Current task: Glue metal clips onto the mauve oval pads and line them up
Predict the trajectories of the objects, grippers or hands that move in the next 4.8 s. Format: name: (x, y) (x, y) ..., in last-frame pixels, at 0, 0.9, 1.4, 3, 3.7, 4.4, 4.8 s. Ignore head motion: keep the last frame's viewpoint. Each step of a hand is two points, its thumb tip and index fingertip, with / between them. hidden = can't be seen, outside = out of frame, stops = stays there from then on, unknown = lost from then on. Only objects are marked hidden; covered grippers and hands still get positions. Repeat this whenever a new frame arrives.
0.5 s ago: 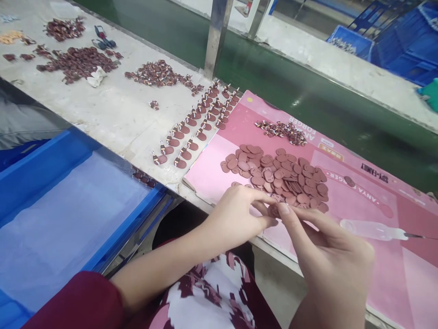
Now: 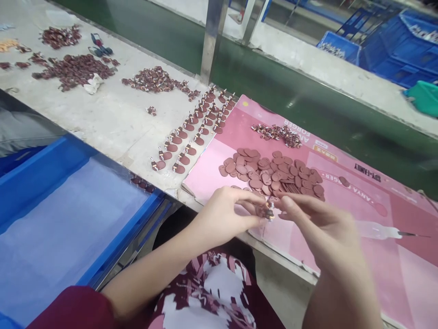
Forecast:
mauve oval pad with clip: (266, 211) (226, 147) (216, 139) (212, 136) stops
clear glue bottle: (373, 230) (373, 230) (373, 230) (373, 230) (329, 222) (285, 214) (284, 213)
mauve oval pad: hidden hidden hidden (220, 164) (241, 201) (244, 200) (245, 200)
left hand: (270, 223)/(275, 209) (212, 202)/(220, 191) (210, 200)/(218, 195) (221, 169)/(225, 167) (240, 207)/(243, 198) stops
right hand: (280, 199)/(278, 200) (228, 140)/(230, 150) (218, 135)/(218, 139) (336, 223)/(338, 216) unknown

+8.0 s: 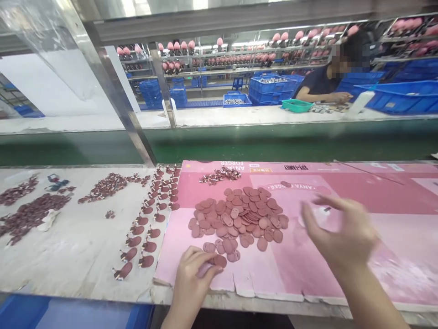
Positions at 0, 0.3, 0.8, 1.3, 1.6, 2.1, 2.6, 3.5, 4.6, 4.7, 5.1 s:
mauve oval pad: (220, 261) (217, 260) (218, 262) (220, 264) (218, 261) (217, 271) (213, 270) (214, 270) (212, 271) stops
small brown and white clip: hidden hidden hidden (222, 184) (232, 230) (224, 265) (217, 268) stops
left hand: (220, 263)/(219, 257) (216, 263)/(217, 257) (215, 267)/(218, 258) (216, 267)/(220, 258) (217, 264)/(217, 256) (216, 274)/(218, 265) (214, 270)/(219, 264) (211, 275)/(222, 277) (211, 277)/(221, 276) stops
right hand: (297, 203)/(311, 191) (235, 176)/(237, 172) (227, 179)/(232, 182) (219, 182)/(225, 185) (229, 222)/(231, 227) (221, 265)/(225, 260) (211, 267)/(217, 271) (211, 267)/(218, 272) (208, 267)/(216, 274) stops

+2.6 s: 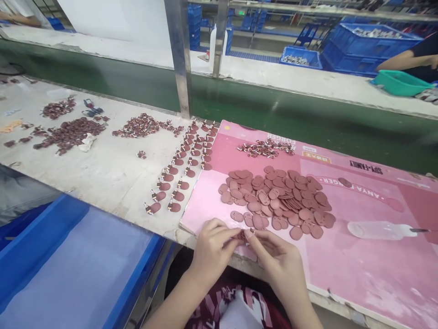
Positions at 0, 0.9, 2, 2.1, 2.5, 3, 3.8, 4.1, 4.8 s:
mauve oval pad: (240, 235) (238, 235) (235, 236) (235, 237) (234, 237) (234, 237) (234, 238) (234, 237) (234, 225)
small brown and white clip: (245, 235) (242, 234) (238, 234) (238, 235) (238, 235) (237, 235) (238, 236) (238, 235) (236, 228)
left hand: (239, 235)/(246, 231) (234, 237)/(246, 243) (233, 239)/(244, 242) (234, 239)/(245, 242) (233, 240)/(245, 242) (230, 238)/(244, 237) (228, 238)/(243, 238) (231, 238)/(245, 233) (235, 234)/(233, 222)

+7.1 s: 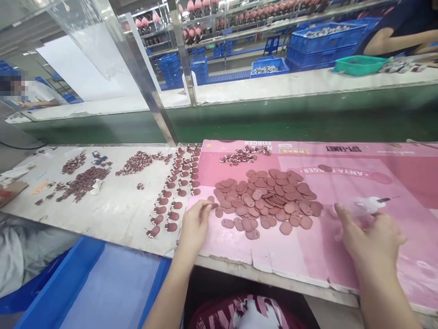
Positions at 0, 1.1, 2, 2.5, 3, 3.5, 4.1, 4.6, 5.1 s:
clear glue bottle: (360, 207) (292, 230) (282, 234) (271, 237) (268, 237) (270, 238) stops
mauve oval pad: (213, 206) (227, 237) (235, 241) stops
left hand: (208, 207)/(215, 207) (228, 234)/(233, 237) (238, 250)/(238, 239) (241, 250)/(240, 237) stops

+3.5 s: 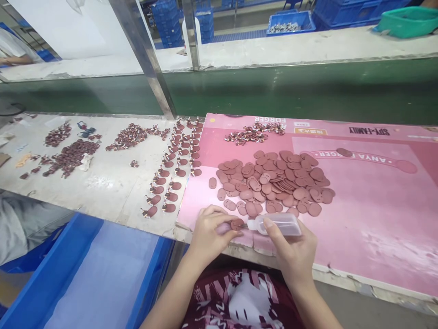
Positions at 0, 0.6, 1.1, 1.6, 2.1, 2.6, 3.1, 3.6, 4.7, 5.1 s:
clear glue bottle: (276, 225) (275, 225) (281, 227) (278, 226) (312, 224) (353, 238) (281, 232) (278, 232) (361, 208) (361, 208)
left hand: (242, 233)/(242, 222) (241, 233)/(242, 222) (241, 231)/(240, 221) (243, 232)/(241, 220) (239, 232)/(240, 222) (238, 231)/(238, 220) (239, 232)/(239, 219) (239, 231)/(240, 220) (234, 225)/(239, 215) (231, 225)/(239, 213)
right hand: (265, 218)/(267, 224) (263, 219)/(264, 224) (268, 220)/(270, 227) (266, 219)/(266, 226) (304, 222)/(300, 220) (335, 232)/(335, 222) (268, 229)/(269, 232) (266, 229)/(268, 232) (296, 174)/(292, 167) unknown

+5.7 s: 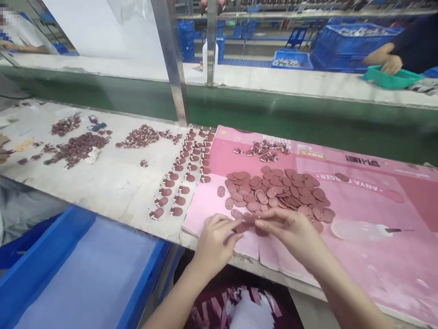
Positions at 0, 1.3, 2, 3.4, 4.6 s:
small brown and white clip: (253, 219) (242, 226) stops
right hand: (252, 217)/(253, 219) (240, 228)/(243, 228) (244, 229)/(243, 230) stops

